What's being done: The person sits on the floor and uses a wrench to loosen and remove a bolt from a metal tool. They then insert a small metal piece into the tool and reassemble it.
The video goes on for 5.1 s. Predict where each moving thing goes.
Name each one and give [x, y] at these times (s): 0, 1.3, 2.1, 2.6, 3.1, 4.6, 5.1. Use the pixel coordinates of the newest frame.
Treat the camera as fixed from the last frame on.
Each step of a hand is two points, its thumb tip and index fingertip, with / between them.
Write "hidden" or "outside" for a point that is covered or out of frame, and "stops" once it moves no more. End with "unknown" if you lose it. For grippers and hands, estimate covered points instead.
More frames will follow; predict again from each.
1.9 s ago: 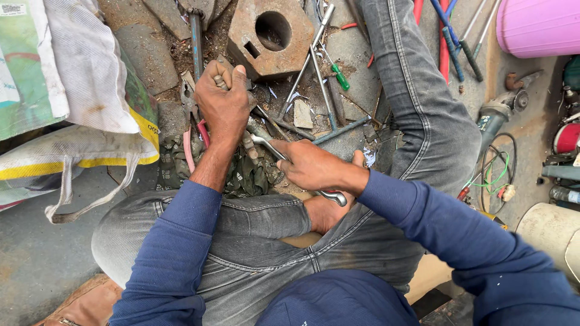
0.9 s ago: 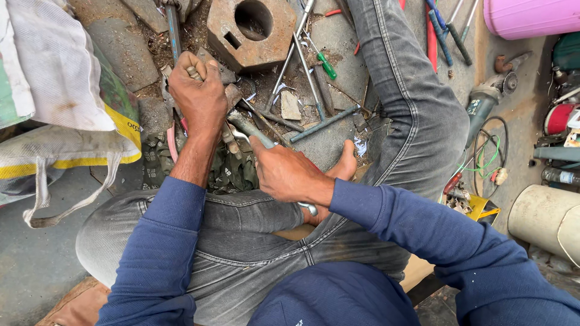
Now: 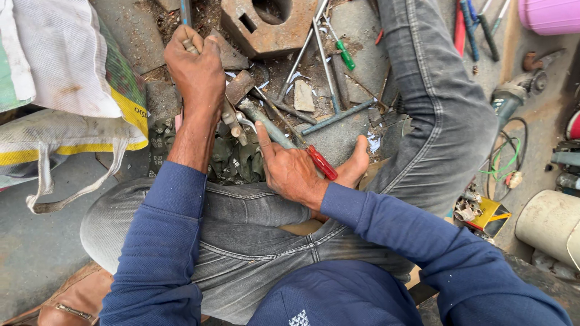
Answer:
silver ring wrench: [270, 156] [293, 150] [291, 156] [276, 154] [266, 156] [285, 148] [301, 150]
metal paint spray gun: [223, 107] [247, 115] [247, 114] [233, 110] [224, 107] [237, 112] [255, 115]
left hand: [211, 39]/[201, 54] [239, 49]/[232, 67] [244, 51]/[235, 69] [226, 42]/[216, 61] [212, 41]/[202, 56] [230, 46]/[221, 62] [253, 51]/[245, 67]
right hand: [271, 160]/[264, 120] [288, 155]/[278, 124] [280, 155]/[271, 132] [267, 157]/[264, 127] [262, 160]/[262, 120] [278, 154]/[268, 118] [293, 153]/[278, 130]

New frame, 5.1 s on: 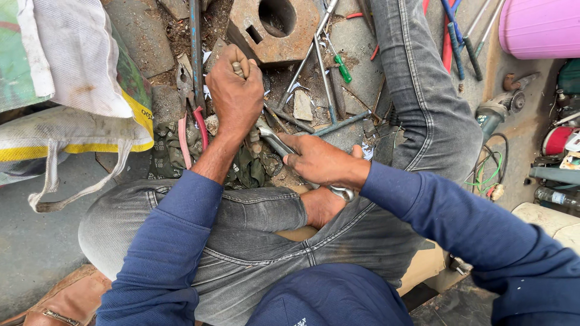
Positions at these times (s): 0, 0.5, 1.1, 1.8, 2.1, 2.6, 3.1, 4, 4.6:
silver ring wrench: [295, 158] [301, 152] [283, 158] [262, 159] [252, 157] [255, 152] [276, 154] [289, 159] [264, 152]
metal paint spray gun: [251, 122] [255, 127] [242, 123] [219, 112] [212, 111] [215, 107] [227, 113] [244, 111] [223, 106]
left hand: [251, 61]/[243, 76] [258, 66]/[250, 81] [245, 61]/[236, 78] [209, 46]/[198, 55] [203, 40]/[188, 49] [204, 31]/[199, 46] [219, 37]/[215, 62] [248, 53]/[245, 69] [220, 35]/[215, 57]
right hand: [287, 161]/[273, 138] [290, 159]/[278, 158] [271, 159]/[273, 149] [266, 173]/[261, 129] [250, 159]/[248, 127] [247, 151]/[249, 120] [271, 157]/[263, 126] [273, 160]/[267, 137] [259, 163]/[259, 126]

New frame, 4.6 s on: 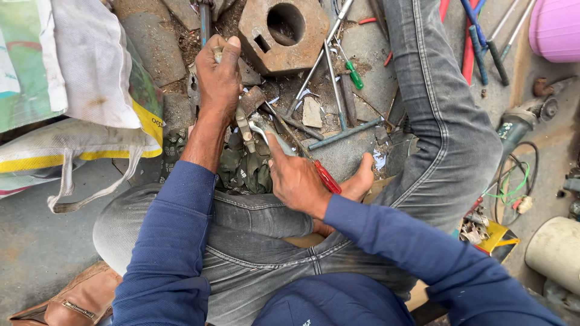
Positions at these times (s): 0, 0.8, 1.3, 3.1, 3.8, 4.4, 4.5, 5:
silver ring wrench: [276, 156] [265, 143] [277, 138] [246, 131] [260, 159] [267, 158] [263, 152] [257, 138]
metal paint spray gun: [238, 110] [234, 101] [232, 98] [206, 80] [221, 113] [231, 110] [224, 108] [223, 95]
left hand: [236, 42]/[231, 62] [240, 49]/[231, 60] [243, 49]/[226, 55] [197, 23]/[208, 24] [208, 64]/[217, 83] [212, 54]/[223, 75] [197, 44]/[214, 65] [197, 39]/[203, 34]
right hand: [271, 166]/[272, 131] [262, 147]/[262, 121] [270, 141]/[274, 113] [287, 64]/[289, 45] [250, 155]/[242, 134] [258, 154]/[251, 129] [254, 151]/[249, 124] [252, 139]/[251, 111]

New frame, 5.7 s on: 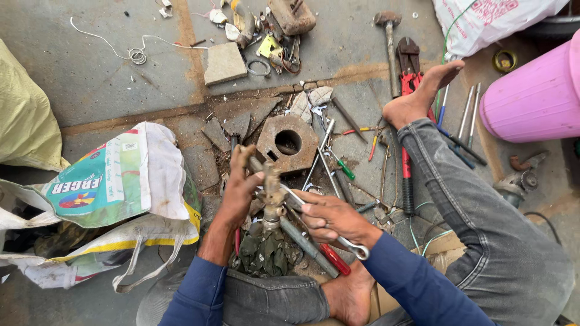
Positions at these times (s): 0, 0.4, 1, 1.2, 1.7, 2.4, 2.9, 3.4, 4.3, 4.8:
silver ring wrench: [319, 220] [334, 235] [284, 232] [268, 225] [281, 199] [289, 178] [284, 199] [295, 215] [268, 216] [272, 190]
metal paint spray gun: [268, 190] [274, 207] [246, 209] [231, 198] [251, 189] [255, 173] [229, 163] [248, 184] [228, 183] [242, 173]
left hand: [260, 173]/[254, 147] [266, 185]/[261, 181] [242, 177]/[250, 181] [231, 182]/[248, 190] [241, 188]/[269, 203] [255, 181]/[269, 197] [242, 177]/[248, 177] [248, 178]/[243, 154] [248, 186]/[251, 194] [260, 190]/[263, 200]
right hand: [306, 207]/[287, 193] [317, 223]/[293, 208] [273, 227]/[269, 194] [262, 222]/[262, 188] [275, 202]/[275, 175] [298, 183]/[288, 165] [273, 197]/[272, 167] [279, 204]/[265, 177] [258, 204]/[264, 172] [271, 196]/[270, 172]

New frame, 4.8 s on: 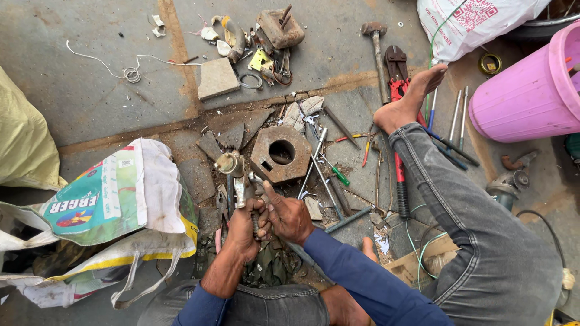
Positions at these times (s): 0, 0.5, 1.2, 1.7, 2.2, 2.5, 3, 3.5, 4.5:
silver ring wrench: [270, 199] [290, 199] [305, 192] [333, 178] [335, 170] [332, 166] [327, 201] [274, 236] [330, 176]
metal paint spray gun: [239, 184] [254, 181] [263, 191] [302, 212] [309, 206] [307, 202] [275, 183] [257, 191] [265, 171]
left hand: [258, 200]/[261, 210] [267, 203]/[266, 217] [280, 220]/[281, 222] [293, 216]/[290, 219] [295, 210]/[289, 203] [290, 203]/[283, 203] [264, 187]/[257, 179] [267, 198]/[284, 213] [261, 180]/[272, 205]
right hand: [270, 205]/[267, 181] [291, 206]/[289, 219] [313, 194]/[323, 205] [351, 168]/[357, 149] [355, 160]/[359, 138] [351, 160]/[357, 136] [335, 205]/[337, 208] [263, 268]/[261, 285] [354, 171]/[367, 161]

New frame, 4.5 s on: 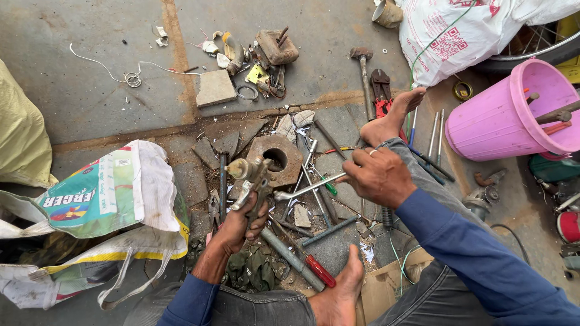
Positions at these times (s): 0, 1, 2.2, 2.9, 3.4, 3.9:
silver ring wrench: [319, 184] [294, 230] stops
metal paint spray gun: [254, 181] [220, 170] stops
left hand: [250, 190]/[259, 215] [217, 177]/[237, 196] [221, 175]/[244, 196] [223, 176]/[246, 196] [221, 176]/[245, 196] [218, 178]/[243, 197]
right hand: [340, 183]/[352, 174] [304, 238]/[312, 240] [282, 161]/[287, 164] [282, 165]/[288, 164] [282, 167]/[287, 165] [286, 172]/[288, 168]

